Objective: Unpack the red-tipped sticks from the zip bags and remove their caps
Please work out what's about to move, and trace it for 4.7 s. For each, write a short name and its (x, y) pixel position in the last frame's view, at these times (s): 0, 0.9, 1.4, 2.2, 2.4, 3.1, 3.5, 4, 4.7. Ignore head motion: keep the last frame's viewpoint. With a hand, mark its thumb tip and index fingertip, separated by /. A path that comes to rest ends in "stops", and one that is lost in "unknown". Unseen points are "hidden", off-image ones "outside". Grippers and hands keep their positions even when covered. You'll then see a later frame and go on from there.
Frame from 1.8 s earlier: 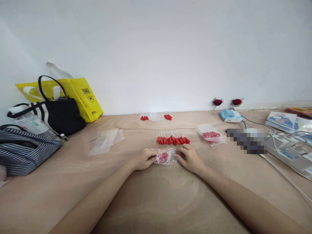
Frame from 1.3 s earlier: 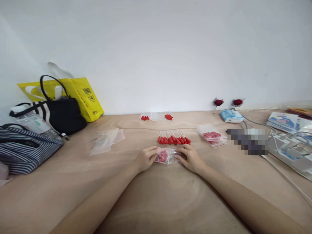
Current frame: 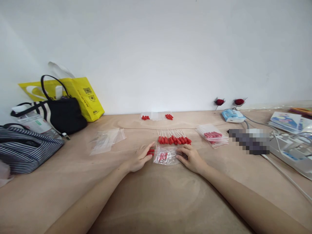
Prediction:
bunch of red-tipped sticks: (153, 152) (147, 153) (145, 144) (152, 138) (154, 137) stops
bunch of red-tipped sticks: (166, 157) (166, 157) (166, 157) (166, 157) (166, 157) (166, 157) (165, 158) (156, 158) (142, 163)
left hand: (150, 155)/(155, 143) (146, 157)/(145, 157) (149, 142)/(145, 147) unknown
right hand: (177, 156)/(175, 153) (180, 156)/(179, 157) stops

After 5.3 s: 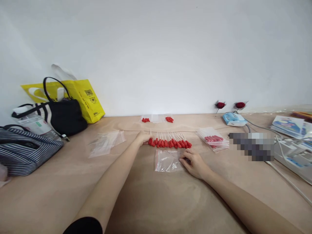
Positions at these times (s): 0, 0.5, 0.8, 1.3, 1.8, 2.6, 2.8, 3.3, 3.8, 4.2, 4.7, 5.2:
clear zip bag: (168, 161) (169, 161) (168, 165) (161, 174) (104, 145) (101, 151) stops
bunch of red-tipped sticks: (148, 150) (151, 141) stops
clear zip bag: (212, 137) (212, 137) (212, 137) (212, 137) (212, 137) (208, 139) (208, 133) (204, 134) (184, 156) (160, 169) stops
clear zip bag: hidden hidden hidden hidden hidden hidden (211, 138) (208, 137) (189, 147) (209, 139) (211, 141) (213, 141)
right hand: (182, 159)/(181, 162) (182, 160)/(181, 162) (181, 160)/(180, 163) (173, 178)/(167, 158) (189, 152)/(186, 149) (217, 140)/(214, 136) (218, 141)/(213, 132) (218, 143)/(208, 135) (195, 161)/(189, 155) (219, 142)/(211, 136) (220, 147)/(213, 142) (164, 177)/(159, 161)

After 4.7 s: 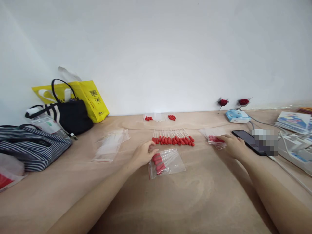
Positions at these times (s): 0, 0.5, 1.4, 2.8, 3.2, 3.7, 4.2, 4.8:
clear zip bag: (166, 163) (165, 164) (168, 164) (170, 164) (168, 161) (169, 161) (170, 158) (170, 158)
left hand: (158, 152)/(156, 148) (160, 160)/(155, 152) (167, 164)/(162, 157) (166, 158)/(161, 160) (161, 159)/(161, 158) (162, 167)/(163, 155) (166, 166)/(170, 156) (162, 158)/(166, 157)
right hand: (223, 144)/(216, 139) (168, 172)/(162, 157) (166, 158)/(158, 159) (165, 161)/(162, 163) (173, 170)/(170, 150) (180, 171)/(174, 154) (178, 159)/(176, 150) (179, 161)/(175, 150)

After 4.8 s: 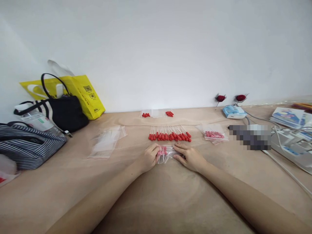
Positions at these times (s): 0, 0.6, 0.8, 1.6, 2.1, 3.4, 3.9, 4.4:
bunch of red-tipped sticks: (160, 153) (147, 154) (148, 155) (142, 134) (147, 134) stops
left hand: (159, 154)/(163, 153) (144, 157)/(148, 152) (149, 156)/(155, 154) (147, 135)/(145, 138) (151, 138)/(148, 135) (145, 132)/(143, 133) (147, 137)/(147, 134) (146, 143)/(146, 144)

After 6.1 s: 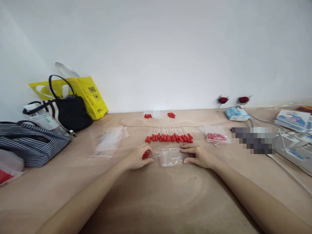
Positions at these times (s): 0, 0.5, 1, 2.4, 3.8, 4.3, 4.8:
clear zip bag: (172, 157) (171, 156) (171, 157) (168, 167) (95, 156) stops
bunch of red-tipped sticks: (149, 155) (139, 160) (153, 135) stops
clear zip bag: (215, 135) (215, 135) (215, 135) (215, 135) (217, 124) (165, 164) (160, 167)
left hand: (151, 161)/(152, 154) (143, 163)/(139, 162) (160, 133)/(155, 136) (160, 166)/(155, 162) (126, 149)/(127, 146) (150, 150)/(153, 147) (157, 167)/(157, 158)
right hand: (184, 162)/(179, 151) (184, 162)/(179, 152) (183, 162)/(179, 151) (185, 171)/(176, 152) (225, 123)/(225, 121) (173, 156)/(170, 153) (169, 156)/(170, 151)

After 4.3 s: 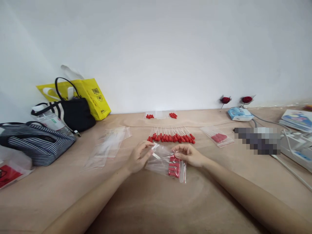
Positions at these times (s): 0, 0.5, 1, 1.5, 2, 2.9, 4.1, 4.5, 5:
bunch of red-tipped sticks: hidden hidden hidden hidden hidden hidden (169, 162) (171, 163) (181, 162)
left hand: (152, 150)/(155, 147) (159, 167)/(159, 158) (163, 165)/(164, 158) (174, 157)/(179, 159) (174, 156)/(176, 159) (172, 154)/(175, 159) (164, 170)/(169, 154) (165, 171)/(169, 155) (164, 170)/(167, 157)
right hand: (175, 156)/(172, 153) (171, 156)/(172, 151) (176, 162)/(179, 169) (174, 161)/(180, 168) (177, 157)/(180, 167) (180, 157)/(180, 165) (176, 168)/(175, 161) (177, 169)/(177, 164) (184, 170)/(182, 161)

